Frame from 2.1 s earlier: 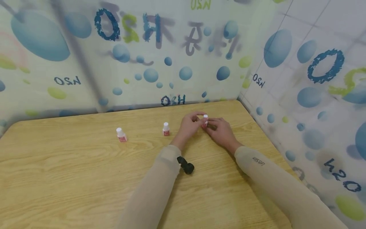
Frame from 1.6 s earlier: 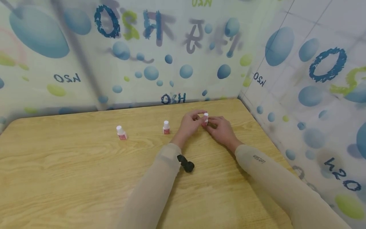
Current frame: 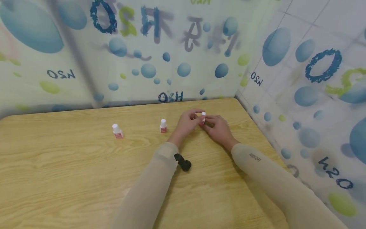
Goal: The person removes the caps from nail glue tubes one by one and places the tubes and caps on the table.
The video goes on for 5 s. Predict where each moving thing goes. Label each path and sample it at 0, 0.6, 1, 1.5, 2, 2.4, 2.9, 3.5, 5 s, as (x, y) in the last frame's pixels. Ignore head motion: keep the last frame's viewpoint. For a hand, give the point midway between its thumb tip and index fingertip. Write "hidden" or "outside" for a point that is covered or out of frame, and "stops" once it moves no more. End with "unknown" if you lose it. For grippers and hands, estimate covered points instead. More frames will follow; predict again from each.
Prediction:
small white bottle cap: (204, 114) (203, 114) (203, 114) (203, 114) (203, 111) (201, 112) (199, 112) (197, 103) (201, 115)
left hand: (201, 113) (201, 112) (202, 114) (202, 113) (202, 110) (200, 109) (196, 108) (191, 102) (198, 117)

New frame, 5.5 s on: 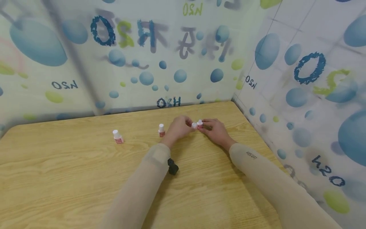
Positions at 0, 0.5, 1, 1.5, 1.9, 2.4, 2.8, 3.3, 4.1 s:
left hand: (191, 127) (189, 129) (187, 129) (173, 124) (157, 114) (151, 119) (152, 122) (156, 125) (158, 126)
right hand: (197, 126) (197, 126) (197, 127) (195, 104) (165, 116) (158, 124) (160, 126) (160, 135) (158, 136)

